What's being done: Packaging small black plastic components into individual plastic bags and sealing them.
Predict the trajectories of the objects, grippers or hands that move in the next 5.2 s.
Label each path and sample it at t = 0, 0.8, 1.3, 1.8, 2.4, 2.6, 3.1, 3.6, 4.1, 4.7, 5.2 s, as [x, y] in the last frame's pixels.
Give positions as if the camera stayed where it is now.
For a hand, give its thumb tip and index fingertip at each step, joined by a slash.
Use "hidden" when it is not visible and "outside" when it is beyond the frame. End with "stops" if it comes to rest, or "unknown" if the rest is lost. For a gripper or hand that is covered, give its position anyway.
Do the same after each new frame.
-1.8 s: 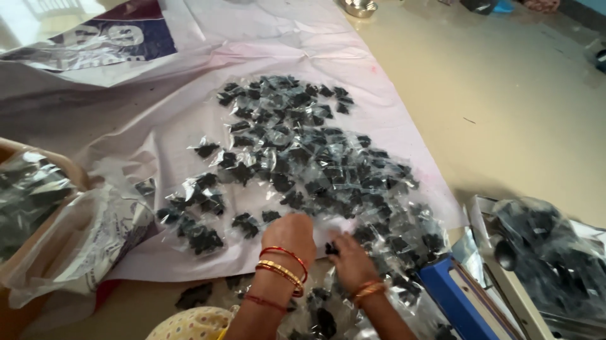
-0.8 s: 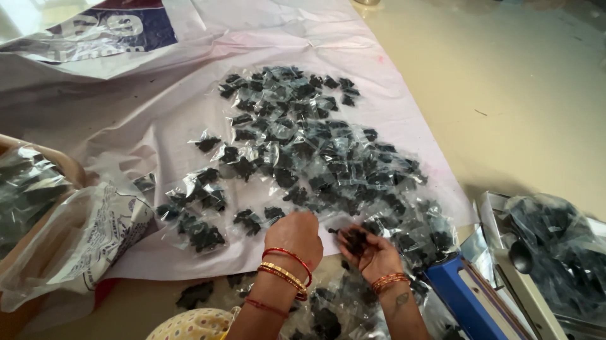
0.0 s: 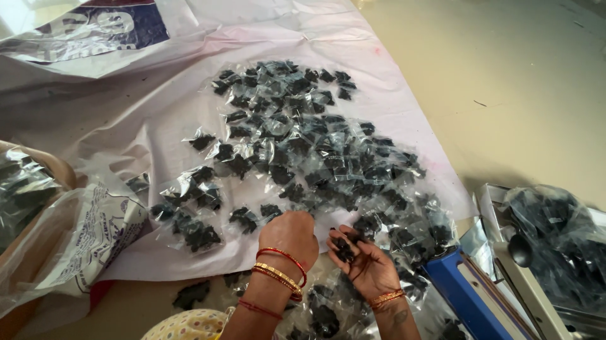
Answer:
bunch of small black plastic components: [345, 247] [347, 247] [348, 247] [348, 247] [348, 246] [369, 246] [334, 247] [332, 248] hidden hidden hidden
left hand: [305, 235]/[303, 234] [306, 237]/[303, 237] [307, 238]/[303, 237] [307, 238]/[303, 238] [307, 237]/[303, 238] [299, 232]/[298, 234] [313, 242]/[310, 240] [312, 241]/[310, 238] [306, 225]/[305, 228] [314, 228]/[313, 229] [393, 261]/[385, 255]
right hand: [361, 242]/[343, 229] [357, 247]/[343, 230] [368, 239]/[343, 230] [364, 247]/[343, 230] [361, 246]/[344, 230] [384, 233]/[363, 232] [341, 248]/[329, 234] [333, 249]/[325, 235] [345, 233]/[340, 221] [330, 241]/[331, 236] [415, 303]/[407, 290]

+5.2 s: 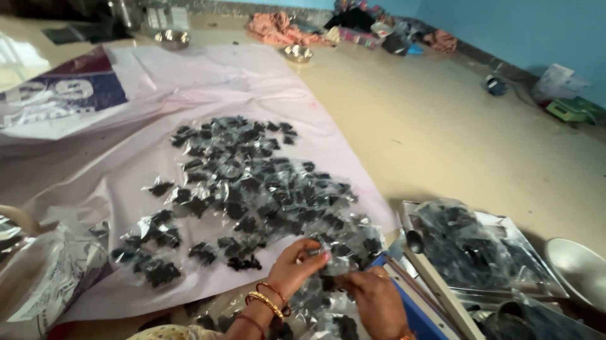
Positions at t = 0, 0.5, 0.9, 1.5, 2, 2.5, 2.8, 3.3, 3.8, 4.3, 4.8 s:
small clear bag with black components: [320, 269] [384, 309] [390, 304] [394, 289] [390, 283] [393, 280] [393, 281] [389, 284] [370, 312] [331, 288] [249, 215]
left hand: [325, 259]/[322, 258] [379, 313]/[382, 304] [383, 302]/[385, 298] [402, 286]/[393, 282] [402, 281]/[390, 279] [405, 278]/[394, 278] [405, 278]/[395, 277] [396, 281]/[390, 280] [372, 300]/[369, 298] [327, 270]/[320, 270] [248, 204]/[241, 203]
right hand: [343, 287]/[337, 279] [395, 319]/[388, 312] [414, 289]/[415, 286] [387, 214]/[398, 229] [370, 216]/[380, 230] [371, 217]/[380, 232] [372, 217]/[381, 232] [431, 208]/[427, 214] [379, 300]/[378, 299] [339, 293]/[350, 307] [302, 230]/[303, 229]

